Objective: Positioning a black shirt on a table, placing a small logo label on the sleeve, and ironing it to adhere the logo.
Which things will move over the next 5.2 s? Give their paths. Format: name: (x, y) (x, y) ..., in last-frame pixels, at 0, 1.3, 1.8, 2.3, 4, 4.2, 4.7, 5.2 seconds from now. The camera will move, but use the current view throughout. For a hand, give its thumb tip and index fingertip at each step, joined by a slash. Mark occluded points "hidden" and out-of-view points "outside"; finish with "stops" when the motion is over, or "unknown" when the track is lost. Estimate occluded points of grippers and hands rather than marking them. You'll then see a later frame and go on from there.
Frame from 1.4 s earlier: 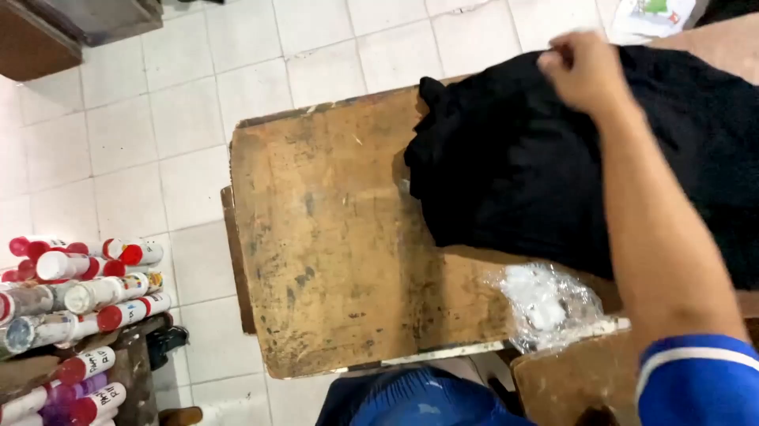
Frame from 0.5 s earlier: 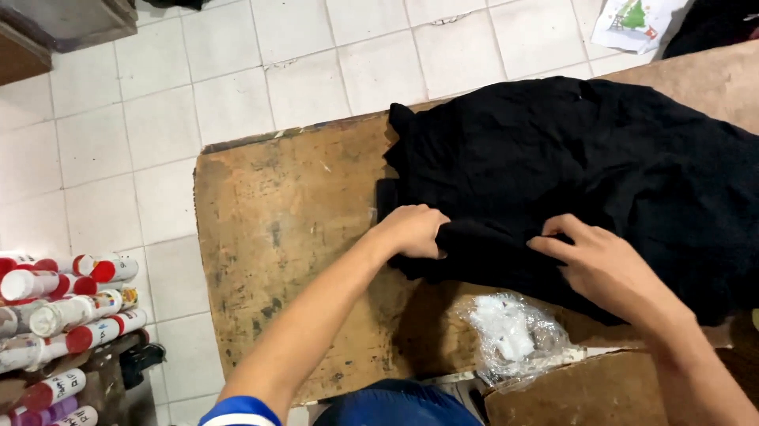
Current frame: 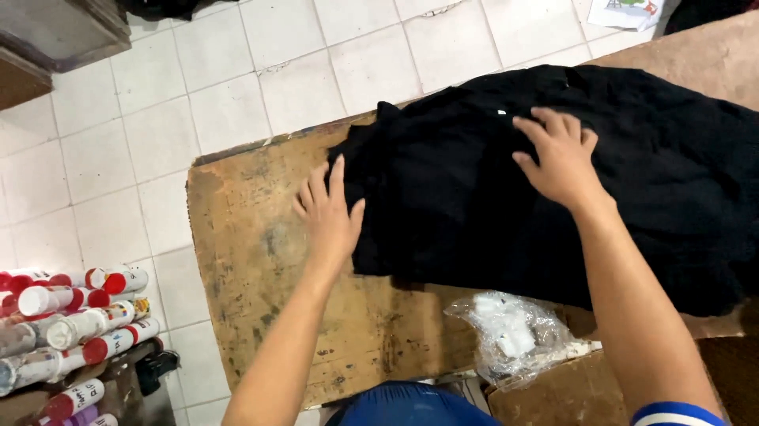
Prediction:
black shirt: (534, 189) (496, 195) (418, 258) (328, 332) (254, 331) (298, 267) (312, 269) (310, 253)
left hand: (362, 206)/(340, 162) (366, 323)/(354, 282) (309, 364)/(306, 331) (229, 375)/(231, 357) outside (214, 384)/(223, 367) (250, 409)/(255, 387) (250, 349)/(249, 331)
right hand: (520, 159)/(520, 123) (447, 144)/(445, 129) unknown

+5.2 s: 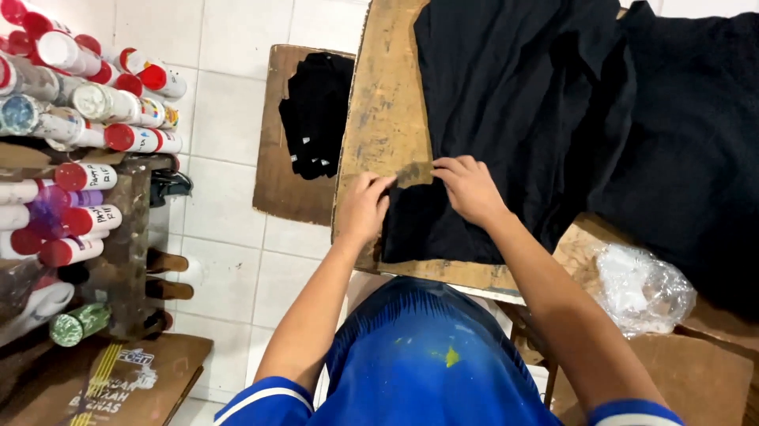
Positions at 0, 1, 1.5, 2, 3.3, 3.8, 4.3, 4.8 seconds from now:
black shirt: (510, 130) (518, 127) (518, 120) (507, 133) (505, 151) stops
clothes iron: hidden hidden hidden hidden outside (665, 418) (427, 265) (399, 234)
left hand: (386, 200)/(393, 181) (384, 183)/(378, 170) (394, 197)/(373, 174) (431, 226)/(435, 193) (402, 303)/(422, 288) (384, 300)/(390, 283) (364, 254)/(350, 226) (364, 246)/(351, 217)
right hand: (448, 184)/(438, 178) (437, 171)/(439, 162) (406, 211)/(396, 181) (477, 261)/(464, 246) outside outside (432, 258)/(444, 264) (397, 233)/(415, 243)

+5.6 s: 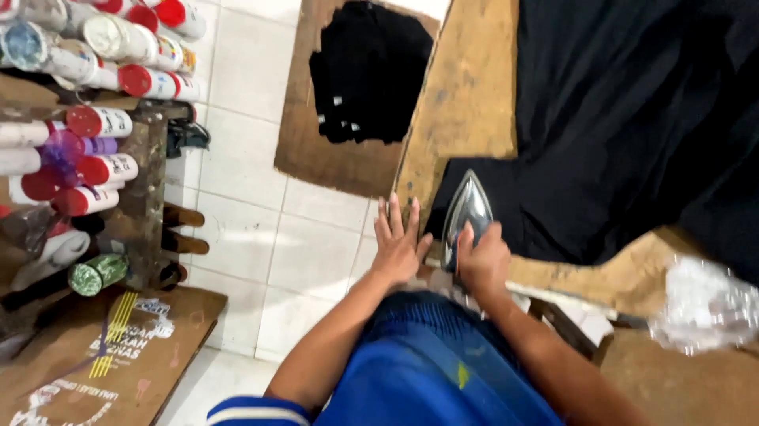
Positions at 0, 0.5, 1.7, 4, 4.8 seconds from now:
black shirt: (605, 124) (605, 124) (574, 136) (717, 198) (677, 138)
clothes iron: (467, 219) (552, 330) outside (670, 423) (670, 423)
left hand: (431, 235)/(414, 201) (426, 254)/(413, 223) (440, 234)/(432, 224) (536, 234)/(535, 194) (481, 195)/(477, 185)
right hand: (467, 227)/(482, 235) (587, 318)/(573, 317) outside outside (647, 186)/(652, 190)

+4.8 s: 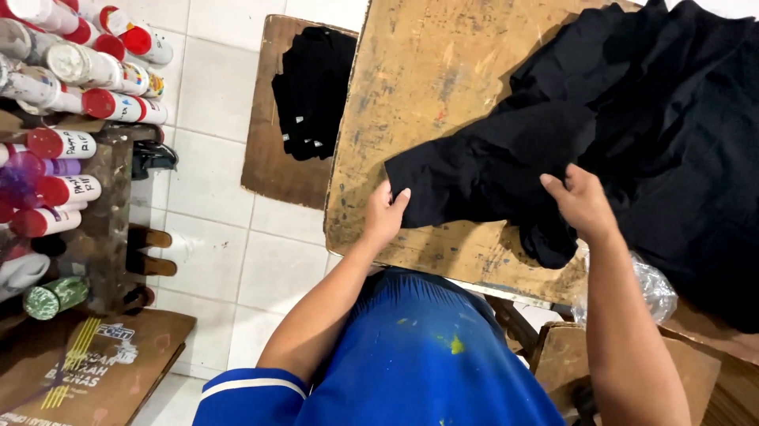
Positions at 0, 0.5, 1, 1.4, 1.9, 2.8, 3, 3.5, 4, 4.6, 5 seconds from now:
black shirt: (581, 136) (683, 83) (755, 147) (623, 143) (617, 140) (614, 129) (615, 131) (618, 131) (617, 119) (618, 126) (618, 126)
left hand: (403, 191)/(401, 183) (730, 162)/(727, 98) (724, 84)/outside (406, 172)/(399, 154) (394, 193)/(387, 169) (415, 190)/(413, 159) (408, 187)/(401, 159) (407, 137)/(399, 139) (399, 134)/(398, 130) (440, 190)/(451, 147) (455, 197)/(464, 155)

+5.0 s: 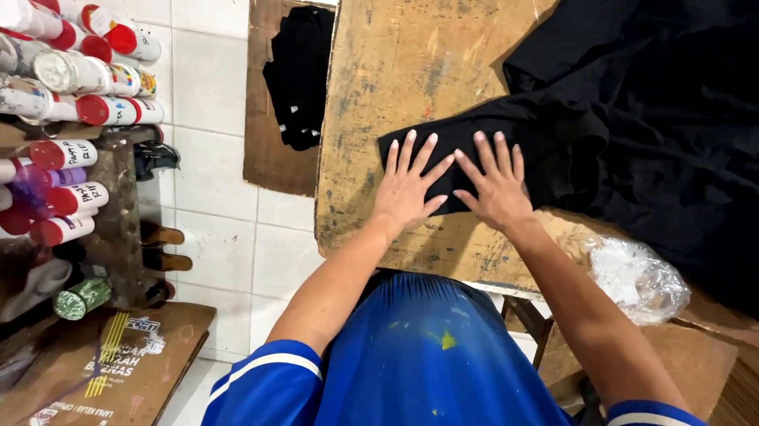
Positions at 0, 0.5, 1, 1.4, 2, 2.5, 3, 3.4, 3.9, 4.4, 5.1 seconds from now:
black shirt: (623, 118) (620, 121) (620, 113) (617, 117) (617, 118) (613, 128) (611, 125) (615, 120) (613, 130) (606, 131) (606, 122)
left hand: (447, 200)/(453, 155) (419, 210)/(402, 140) (397, 197)/(380, 164) (412, 221)/(411, 204) (404, 201)/(405, 180) (400, 200)/(409, 182) (394, 202)/(390, 177) (407, 211)/(399, 173) (404, 188)/(393, 150) (393, 209)/(380, 138) (406, 213)/(399, 170)
right hand: (457, 197)/(458, 153) (417, 219)/(409, 183) (422, 218)/(422, 175) (405, 197)/(418, 187) (408, 207)/(407, 198) (436, 202)/(433, 173) (414, 203)/(411, 171) (417, 202)/(424, 165) (418, 206)/(432, 164) (410, 194)/(427, 148) (407, 205)/(409, 167)

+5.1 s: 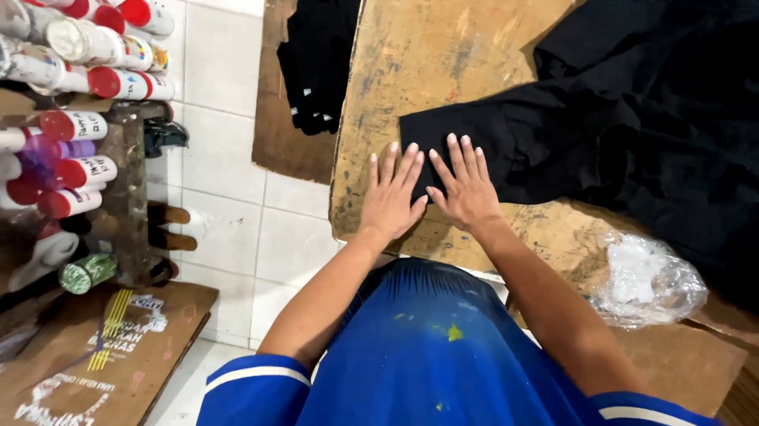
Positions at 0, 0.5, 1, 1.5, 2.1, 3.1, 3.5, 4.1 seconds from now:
black shirt: (629, 118) (652, 126) stops
small logo label: hidden hidden hidden hidden hidden (555, 333) (484, 262) (459, 172)
left hand: (426, 200)/(422, 155) (339, 251)/(316, 216) (325, 223)/(324, 219) (387, 279)/(376, 266) (384, 287)/(373, 277) (540, 343)/(545, 321) (480, 272)/(478, 276) (428, 229)/(427, 217)
right hand: (427, 192)/(432, 152) (468, 279)/(484, 251) (552, 319)/(566, 305) (646, 298)/(653, 293) (642, 294)/(650, 292) (574, 337)/(570, 346) (493, 273)/(494, 264) (465, 176)/(468, 170)

